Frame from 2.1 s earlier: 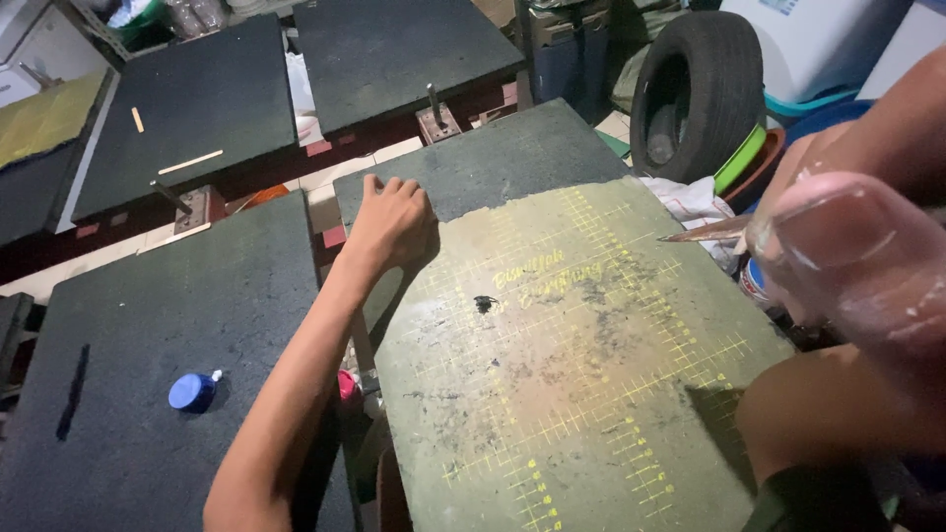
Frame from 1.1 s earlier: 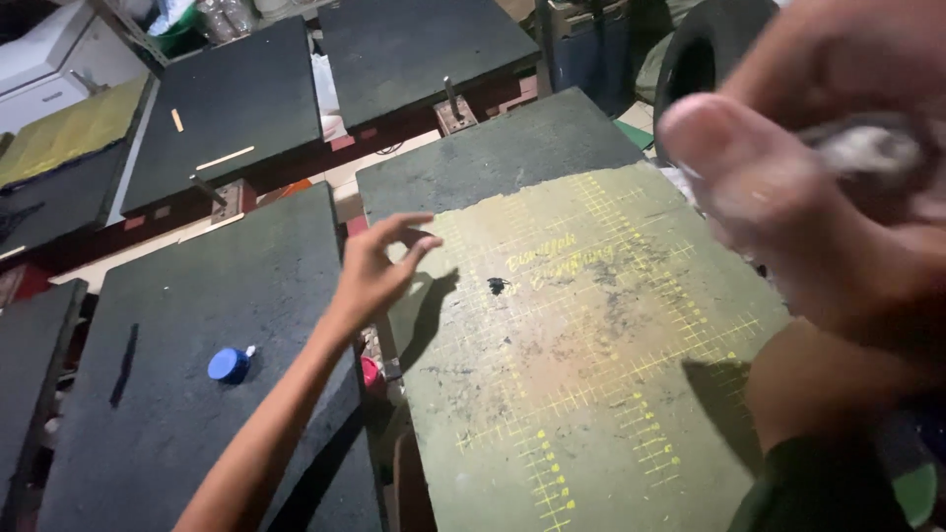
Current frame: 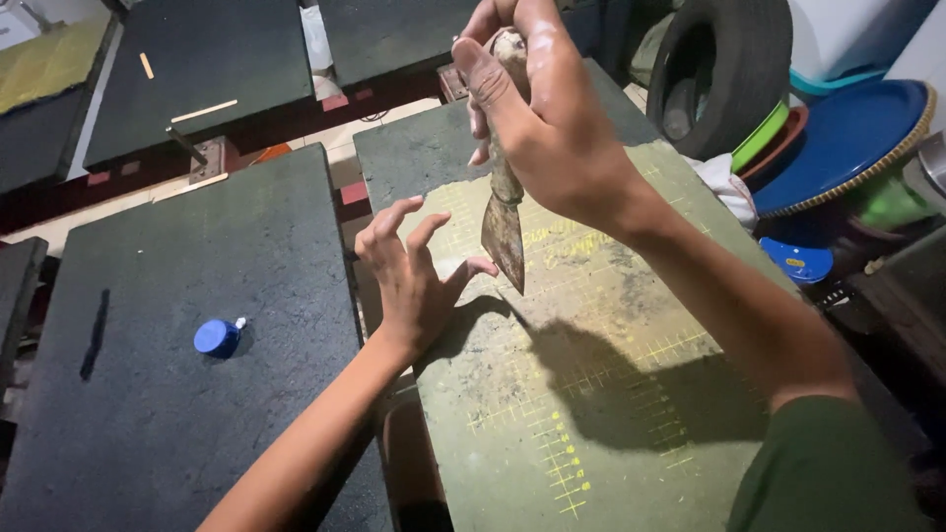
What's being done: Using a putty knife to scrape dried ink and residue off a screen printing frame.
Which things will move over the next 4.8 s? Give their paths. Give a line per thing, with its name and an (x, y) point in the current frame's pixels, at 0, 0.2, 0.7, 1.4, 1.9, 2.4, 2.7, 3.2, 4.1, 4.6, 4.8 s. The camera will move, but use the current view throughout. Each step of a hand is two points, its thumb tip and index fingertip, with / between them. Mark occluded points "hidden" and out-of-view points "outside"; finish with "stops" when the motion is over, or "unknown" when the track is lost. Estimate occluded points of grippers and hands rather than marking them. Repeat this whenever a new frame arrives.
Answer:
rusty putty knife: (506, 180) (502, 185) (501, 181) (634, 122) (751, 117) (609, 119) (489, 160) (582, 263) (701, 183) (673, 172) (679, 168)
left hand: (499, 267)/(441, 216) (495, 264)/(443, 217) (483, 246)/(469, 247) (466, 247)/(467, 251) (473, 243)/(462, 259) (486, 251)/(474, 260) (501, 262)/(468, 266) (493, 281)/(500, 259) (500, 281)/(503, 271) (499, 269)/(505, 263) (494, 267)/(503, 241)
right hand: (455, 52)/(468, 56) (448, 62)/(460, 57) (451, 69)/(459, 68) (624, 5)/(608, 41) (735, 29)/(725, 60) (596, 41)/(603, 66) (466, 119)/(471, 80) (617, 310)/(619, 265) (676, 201)/(689, 206) (656, 192)/(674, 198) (670, 188)/(691, 162)

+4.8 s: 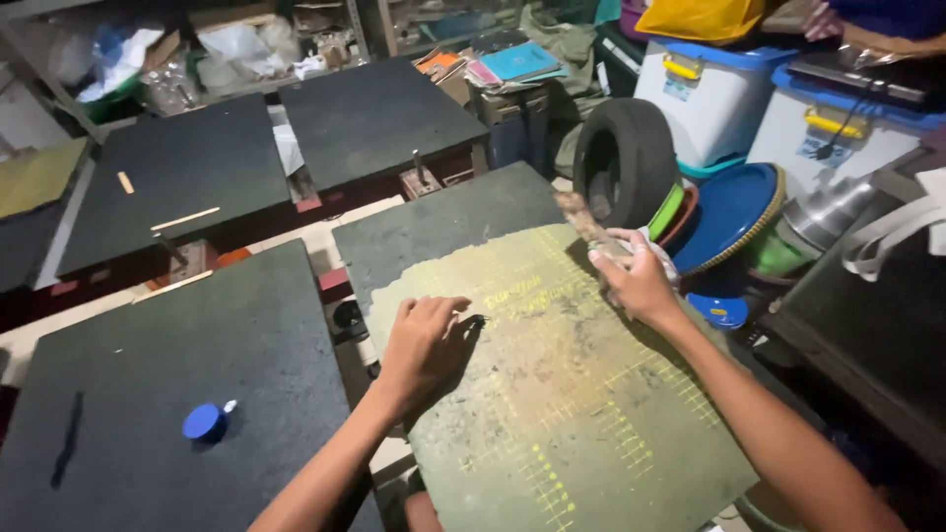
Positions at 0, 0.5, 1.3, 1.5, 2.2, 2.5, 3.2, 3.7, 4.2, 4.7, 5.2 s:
rusty putty knife: (599, 239) (633, 255) (590, 238) (591, 237) (579, 229) (582, 228) (586, 230) (621, 237) (615, 226) (591, 227) (591, 225)
left hand: (465, 330)/(471, 307) (479, 341)/(484, 322) (474, 316)/(460, 304) (475, 319)/(463, 307) stops
right hand: (595, 255)/(607, 235) (629, 277)/(623, 257) (595, 244)/(600, 240) (585, 238)/(595, 234) (577, 234)/(594, 224) (580, 234)/(586, 228) (585, 237)/(587, 227) (634, 255)/(631, 221) (619, 198)/(625, 209) (607, 203)/(611, 225) (608, 201)/(610, 221)

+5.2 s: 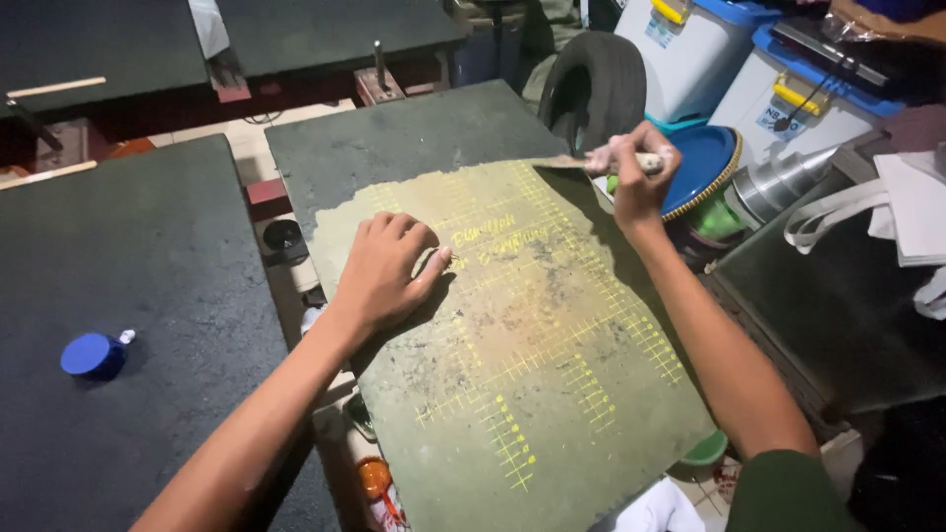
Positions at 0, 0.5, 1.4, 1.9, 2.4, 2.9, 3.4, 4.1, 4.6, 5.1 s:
rusty putty knife: (588, 163) (592, 167) (611, 161) (612, 158) (609, 153) (625, 155) (610, 173) (528, 248) (509, 260) (522, 232)
left hand: (443, 256)/(432, 248) (452, 261)/(439, 247) (452, 252)/(431, 247) (451, 253)/(433, 250) (453, 255)/(435, 249) (452, 253)/(434, 246) (434, 250)/(418, 239) (436, 261)/(439, 262) (436, 261)/(434, 253) (423, 260)/(445, 242)
right hand: (612, 137)/(611, 160) (614, 150)/(619, 173) (646, 126)/(647, 149) (637, 128)/(640, 154) (623, 129)/(629, 157) (620, 134)/(631, 158) (637, 139)/(648, 162) (573, 213)/(582, 233) (539, 220)/(554, 250) (578, 175)/(585, 203)

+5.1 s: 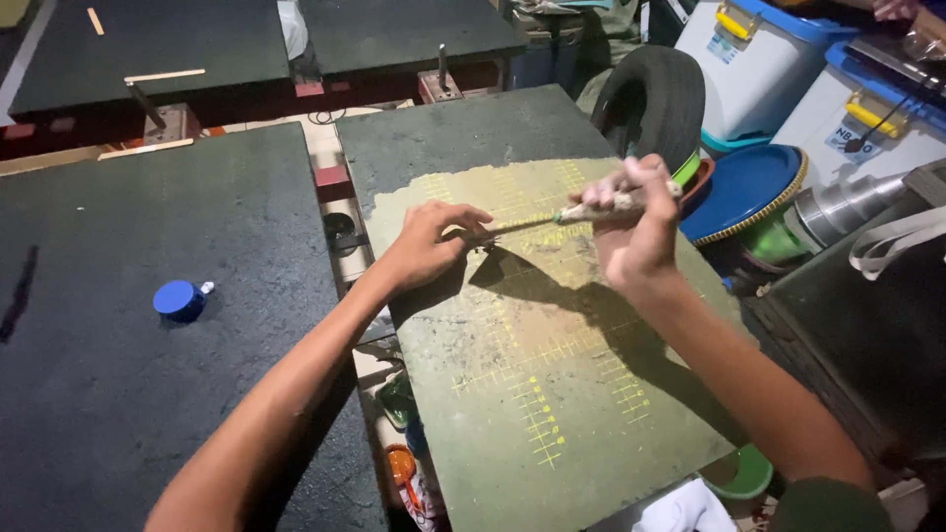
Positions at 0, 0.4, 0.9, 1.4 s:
rusty putty knife: (568, 216) (601, 202) (608, 201) (621, 192)
left hand: (470, 242)/(493, 226) (485, 248)/(493, 234) (486, 259)/(489, 263) (496, 251)/(495, 236)
right hand: (627, 163)/(632, 191) (660, 146)/(662, 179) (650, 146)/(647, 172) (646, 151)/(654, 166)

